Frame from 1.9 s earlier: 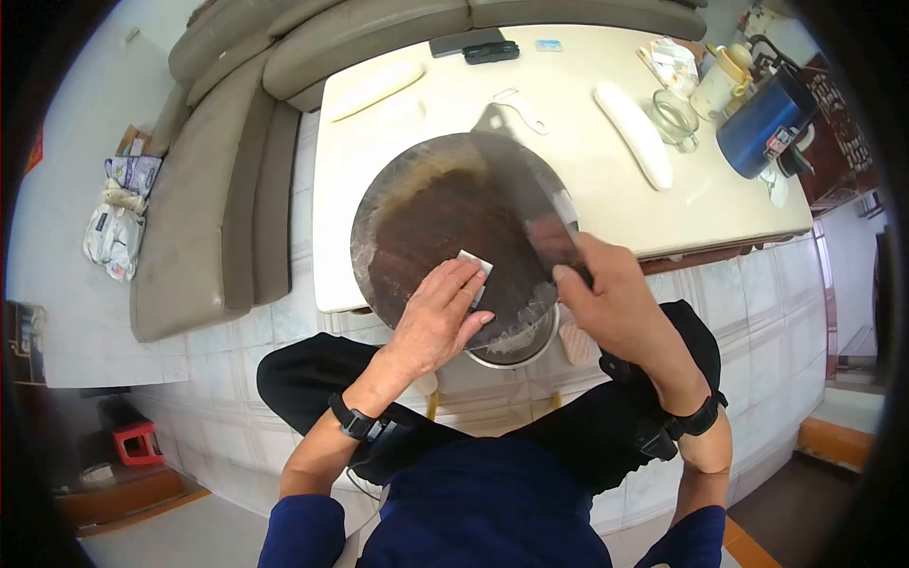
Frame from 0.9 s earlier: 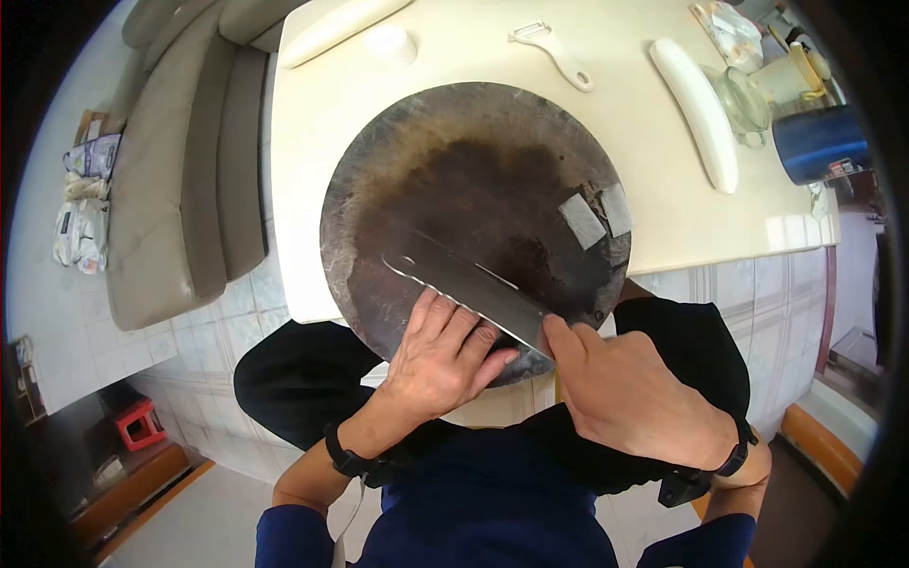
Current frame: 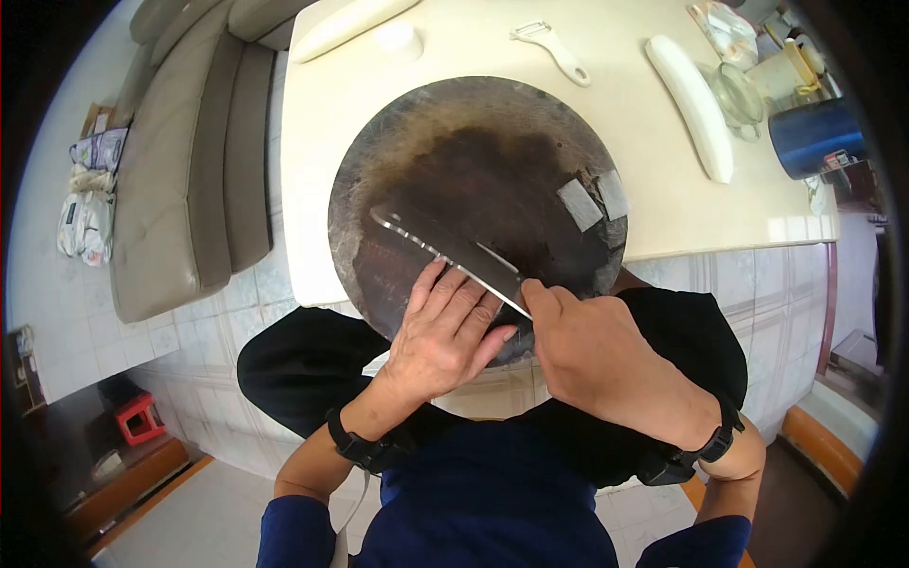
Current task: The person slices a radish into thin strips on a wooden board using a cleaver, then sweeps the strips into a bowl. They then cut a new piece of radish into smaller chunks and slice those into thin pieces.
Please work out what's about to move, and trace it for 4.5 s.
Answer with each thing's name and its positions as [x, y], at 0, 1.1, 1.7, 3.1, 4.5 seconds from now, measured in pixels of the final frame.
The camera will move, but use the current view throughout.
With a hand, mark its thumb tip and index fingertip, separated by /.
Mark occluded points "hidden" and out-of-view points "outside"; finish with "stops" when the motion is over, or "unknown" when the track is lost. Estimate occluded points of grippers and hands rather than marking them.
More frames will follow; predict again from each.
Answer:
steel cleaver with black handle: [459, 258] [465, 275] [469, 276] [475, 278] [485, 288]
bunch of white radish slices and strips: [497, 258] [497, 270] [494, 278] [499, 292] [504, 297]
right hand: [547, 344]/[538, 304] [550, 358]/[539, 316] [545, 354]/[539, 320] [547, 355]/[546, 334] [560, 360]/[562, 349]

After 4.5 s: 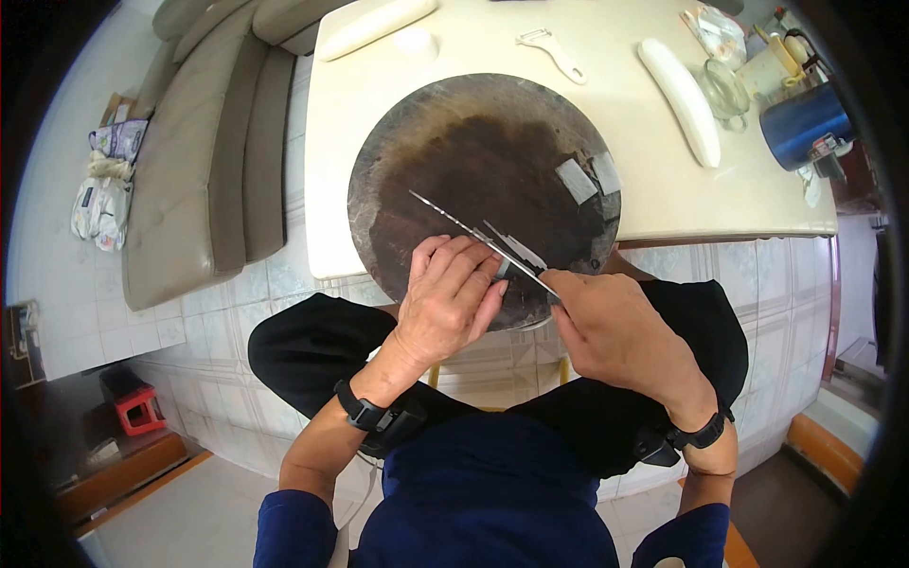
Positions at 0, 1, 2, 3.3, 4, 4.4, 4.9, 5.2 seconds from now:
steel cleaver with black handle: [490, 244] [495, 247] [481, 261] [469, 268] [461, 267] [466, 259] [458, 249] [466, 272]
left hand: [495, 288]/[495, 263] [495, 293]/[494, 268] [489, 291]/[488, 274] [490, 292]/[486, 284] [486, 303]/[486, 280] stops
right hand: [562, 314]/[563, 302] [570, 314]/[569, 302] [570, 323]/[566, 309] [545, 330]/[543, 316] [542, 334]/[539, 319] [547, 321]/[538, 300] [528, 311]/[527, 300] [547, 334]/[544, 322]

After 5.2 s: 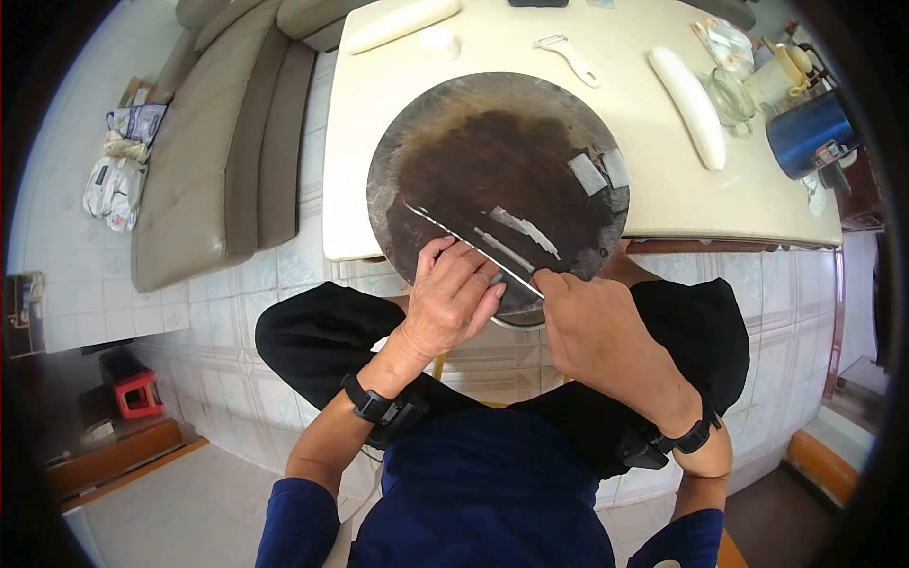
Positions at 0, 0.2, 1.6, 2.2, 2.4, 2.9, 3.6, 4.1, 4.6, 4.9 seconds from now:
steel cleaver with black handle: [480, 251] [473, 248] [483, 237] [480, 238] [504, 240] [497, 256] [497, 230] [479, 256] [501, 235] [483, 251]
bunch of white radish slices and strips: [504, 250] [504, 250] hidden [495, 261] [498, 264] [498, 262] [495, 263] [499, 261] [491, 267] [493, 266]

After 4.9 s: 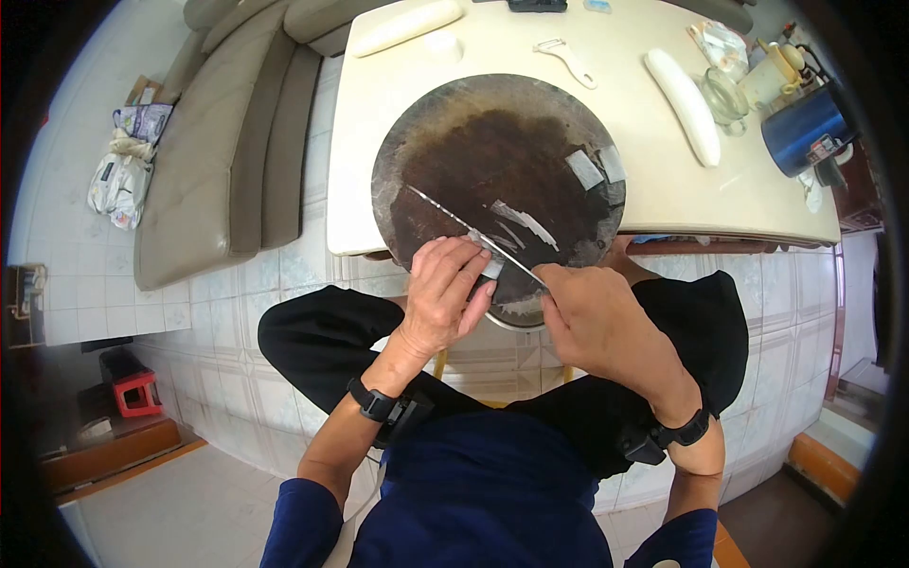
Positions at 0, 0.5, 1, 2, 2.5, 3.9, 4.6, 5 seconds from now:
steel cleaver with black handle: [483, 239] [463, 253] [471, 246] [478, 246] [486, 221] [445, 251] [440, 253] [463, 268]
bunch of white radish slices and strips: [493, 257] [493, 252] [492, 256] [495, 255] [494, 259] [486, 239] [488, 243] [495, 247]
left hand: [486, 284]/[486, 260] [482, 287]/[479, 264] [486, 287]/[483, 259] [485, 285]/[483, 260] [484, 286]/[487, 262] [482, 303]/[485, 282] [473, 303]/[479, 279] [475, 301]/[479, 277]
right hand: [549, 302]/[553, 296] [539, 301]/[534, 293] [543, 301]/[545, 293] [555, 297]/[555, 291] [543, 287]/[542, 274] [512, 314]/[508, 295] [498, 321]/[497, 297] [530, 338]/[532, 313]

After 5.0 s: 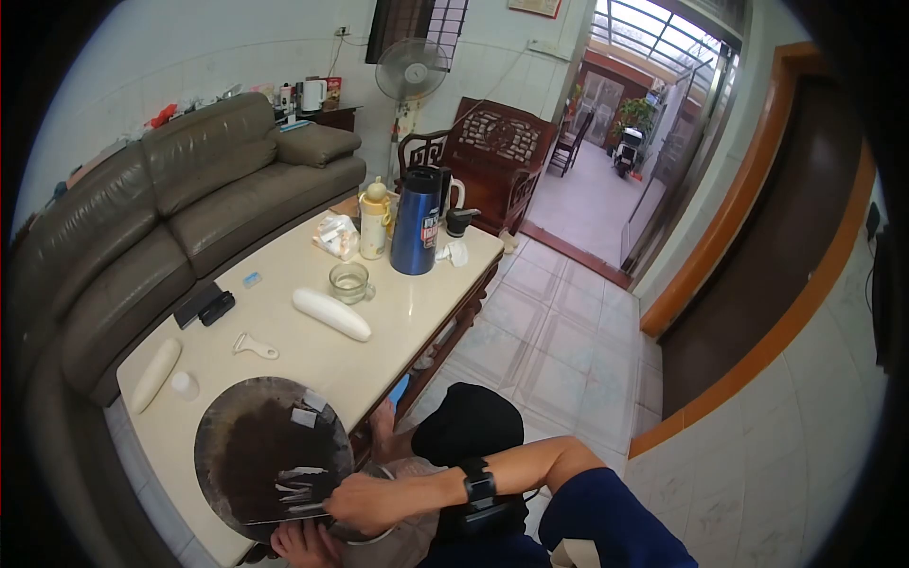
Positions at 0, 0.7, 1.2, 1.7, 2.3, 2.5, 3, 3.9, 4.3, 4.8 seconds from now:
right hand: [357, 521]/[345, 510] [345, 521]/[338, 515] [356, 518]/[350, 512] [341, 525]/[328, 516] [339, 529]/[334, 520] [347, 518]/[334, 507] [339, 505]/[332, 502] [351, 520]/[336, 512] [340, 513]/[333, 510] [333, 511]/[327, 508]

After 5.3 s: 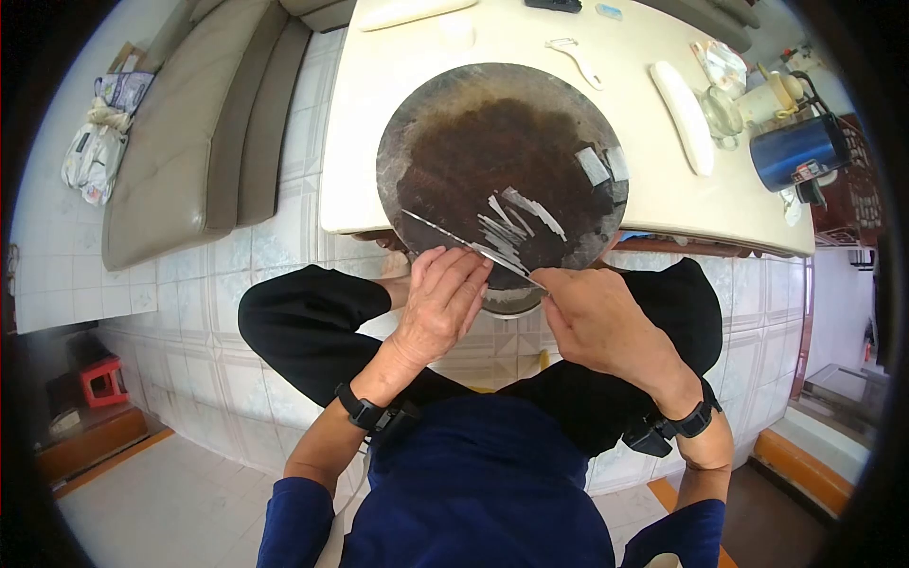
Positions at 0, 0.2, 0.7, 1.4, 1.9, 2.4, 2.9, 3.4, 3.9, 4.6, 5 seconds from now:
steel cleaver with black handle: [477, 251] [461, 253] [524, 192] [575, 188] [564, 221] [508, 279] [507, 306] [545, 295] [619, 256] [619, 259] [687, 246]
bunch of white radish slices and strips: [501, 241] [499, 246] [500, 248] [499, 234] [503, 231] [471, 271] [476, 302] [473, 302] [465, 305] [470, 311] [485, 310]
left hand: [477, 291]/[487, 264] [477, 291]/[484, 267] [444, 221]/[454, 205] [463, 206]/[485, 193] [406, 275]/[424, 268] [432, 269]/[452, 268] [437, 273]/[457, 258] [461, 282]/[459, 271] [462, 288]/[458, 275] [452, 284]/[455, 282] [475, 290]/[476, 287]
right hand: [551, 301]/[553, 296] [540, 305]/[539, 298] [560, 261]/[562, 272] [589, 256]/[587, 268] [600, 297]/[598, 284] [571, 340]/[563, 320] [579, 353]/[565, 334] [595, 357]/[593, 363] [640, 318]/[635, 333] [639, 317]/[633, 334] [692, 305]/[680, 320]

